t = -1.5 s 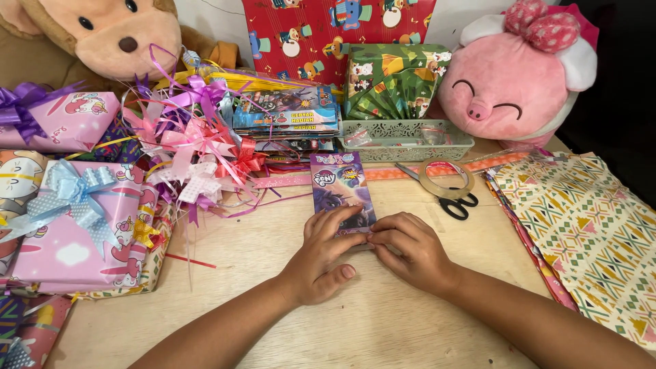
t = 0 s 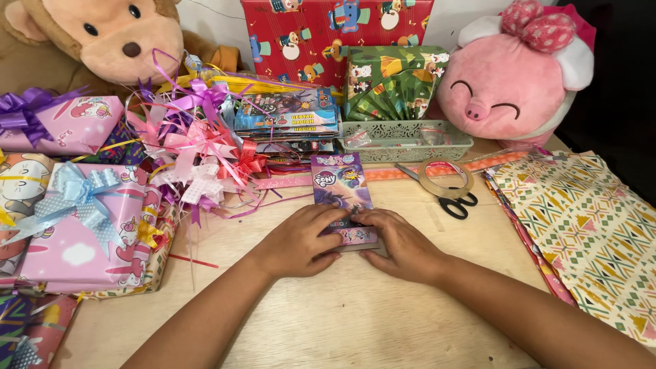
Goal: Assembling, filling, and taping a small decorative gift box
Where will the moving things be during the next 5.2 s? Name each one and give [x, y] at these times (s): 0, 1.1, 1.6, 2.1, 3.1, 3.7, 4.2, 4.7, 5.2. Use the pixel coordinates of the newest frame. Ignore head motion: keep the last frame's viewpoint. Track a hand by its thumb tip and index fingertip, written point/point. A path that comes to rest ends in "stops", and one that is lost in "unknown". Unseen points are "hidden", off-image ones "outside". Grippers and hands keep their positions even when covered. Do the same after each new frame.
purple My Little Pony box: [342, 199] [343, 198] [344, 196] [346, 199] [347, 197] [348, 199] [353, 206] [363, 231] [361, 230]
left hand: [341, 254]/[337, 241] [339, 247]/[339, 237] [341, 245]/[342, 240] [341, 249]/[332, 243] [338, 236]/[337, 234] [342, 238]/[340, 235] [348, 237]/[351, 223] [355, 255]/[357, 227] [355, 250]/[360, 225]
right hand: [364, 252]/[363, 223] [365, 243]/[360, 215] [364, 247]/[357, 216] [368, 232]/[363, 205] [368, 234]/[362, 212] [365, 235]/[361, 215] [367, 241]/[376, 211] [373, 252]/[404, 200] [383, 220]/[390, 177]

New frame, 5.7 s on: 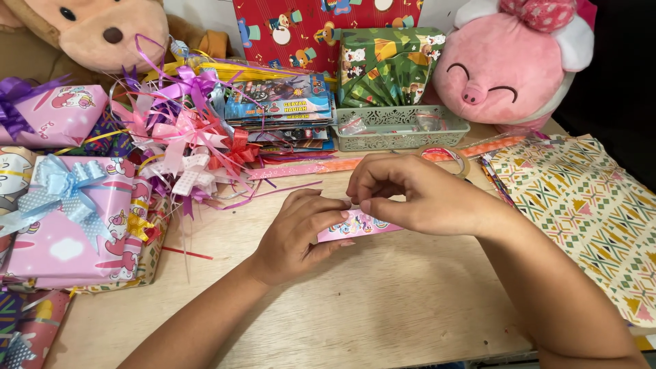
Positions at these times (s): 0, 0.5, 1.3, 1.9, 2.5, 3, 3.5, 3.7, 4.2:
purple My Little Pony box: [357, 221] [361, 228] [361, 229] [360, 229] [358, 223] [357, 222] [351, 183] [347, 177] [351, 183]
left hand: [350, 240]/[351, 213] [355, 244]/[357, 219] [356, 243]/[359, 218] [357, 244]/[358, 219] [351, 244]/[350, 218] [355, 252]/[356, 236] [355, 248]/[355, 244] [345, 261]/[329, 192] [329, 210]/[299, 158]
right hand: [363, 205]/[363, 208] [366, 210]/[371, 214] [369, 213]/[373, 214] [370, 218]/[370, 212] [374, 223]/[363, 208] [376, 234]/[359, 222] [370, 195]/[364, 170] [356, 204]/[359, 174] [356, 210]/[362, 173]

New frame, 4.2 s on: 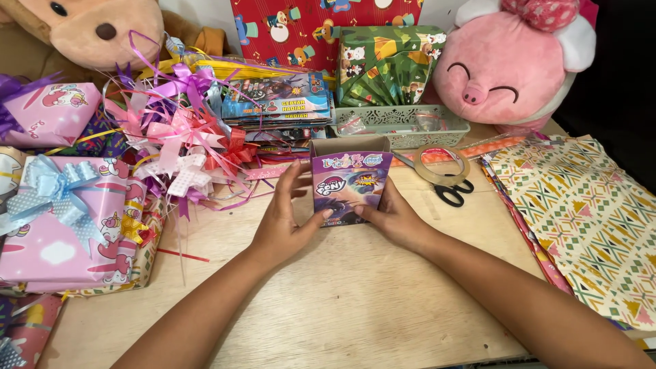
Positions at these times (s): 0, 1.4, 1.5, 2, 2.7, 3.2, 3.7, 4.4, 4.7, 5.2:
purple My Little Pony box: [350, 184] [350, 184] [349, 184] [348, 185] [347, 183] [347, 184] [347, 186] [352, 198] [351, 195] [351, 192]
left hand: [327, 213]/[296, 160] [320, 197]/[308, 166] [320, 198]/[310, 164] [318, 196]/[317, 176] [329, 211]/[308, 163] [320, 210]/[319, 182] [320, 202]/[315, 195] [325, 212]/[308, 187] [322, 207]/[307, 164] [325, 211]/[304, 168]
right hand: [354, 212]/[360, 174] [379, 184]/[391, 163] [384, 183]/[393, 163] [379, 196]/[385, 165] [377, 201]/[388, 156] [398, 192]/[385, 179] [380, 194]/[380, 174] [368, 205]/[373, 187] [376, 202]/[394, 159] [376, 199]/[391, 157]

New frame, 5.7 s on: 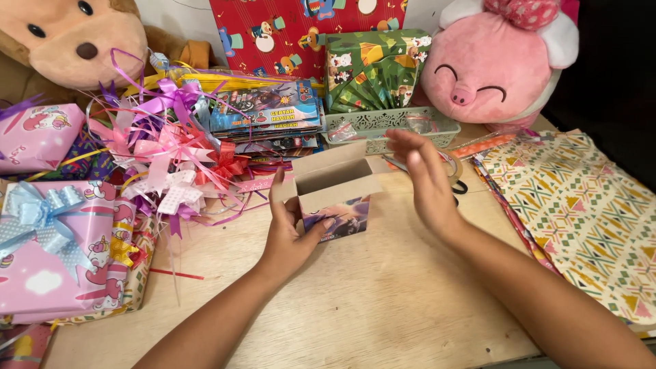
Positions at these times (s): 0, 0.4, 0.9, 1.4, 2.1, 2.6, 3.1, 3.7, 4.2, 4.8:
small clear bag of pink trinkets: [341, 131] [341, 131] [341, 131] [341, 131] [341, 131] [341, 131] [338, 132] [358, 108] [355, 122] [370, 95]
left hand: [333, 225]/[281, 170] [330, 218]/[313, 197] [325, 215]/[310, 194] [326, 214]/[309, 195] [325, 214]/[309, 196] [325, 214]/[309, 198] [325, 214]/[309, 196] [325, 212]/[309, 196] [325, 213]/[309, 197] [325, 211]/[309, 190]
right hand: [414, 156]/[396, 132] [391, 127]/[386, 125] [367, 137]/[376, 140] [356, 133]/[355, 136] [369, 141]/[360, 137] [358, 123]/[358, 132] [351, 128]/[348, 134] [371, 104]/[365, 82] [369, 112]/[363, 102] [389, 82]/[387, 78]

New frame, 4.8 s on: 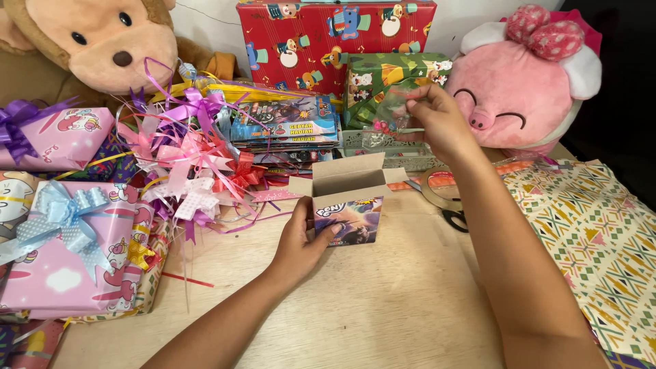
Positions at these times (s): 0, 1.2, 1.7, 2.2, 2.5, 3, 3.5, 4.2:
left hand: [341, 227]/[325, 205] [340, 225]/[314, 183] [343, 228]/[313, 176] [341, 233]/[310, 188] [348, 230]/[321, 188] [350, 237]/[327, 197] [344, 232]/[328, 196] [344, 231]/[330, 198]
right hand: [410, 102]/[408, 97] [373, 157]/[372, 125] [383, 217]/[417, 175] [384, 221]/[398, 186] [385, 220]/[398, 183] [380, 214]/[390, 173] [381, 217]/[386, 180] [384, 216]/[384, 186]

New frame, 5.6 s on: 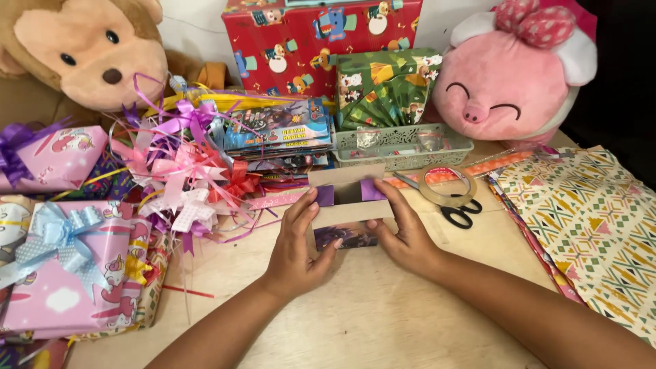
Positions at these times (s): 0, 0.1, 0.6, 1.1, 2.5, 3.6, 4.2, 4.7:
purple My Little Pony box: [347, 210] [347, 209] [348, 211] [347, 212] [348, 220] [351, 226] [352, 235] [345, 228]
left hand: [338, 241]/[320, 204] [338, 238]/[320, 203] [338, 240]/[320, 204] [336, 239]/[320, 206] [323, 226]/[319, 215] [325, 227]/[329, 217] [328, 259]/[332, 238] [335, 279]/[344, 267]
right hand: [371, 222]/[376, 181] [372, 222]/[377, 181] [371, 222]/[378, 182] [375, 221]/[376, 188] [375, 213]/[371, 200] [379, 213]/[371, 214] [378, 226]/[367, 217] [369, 260]/[369, 242]

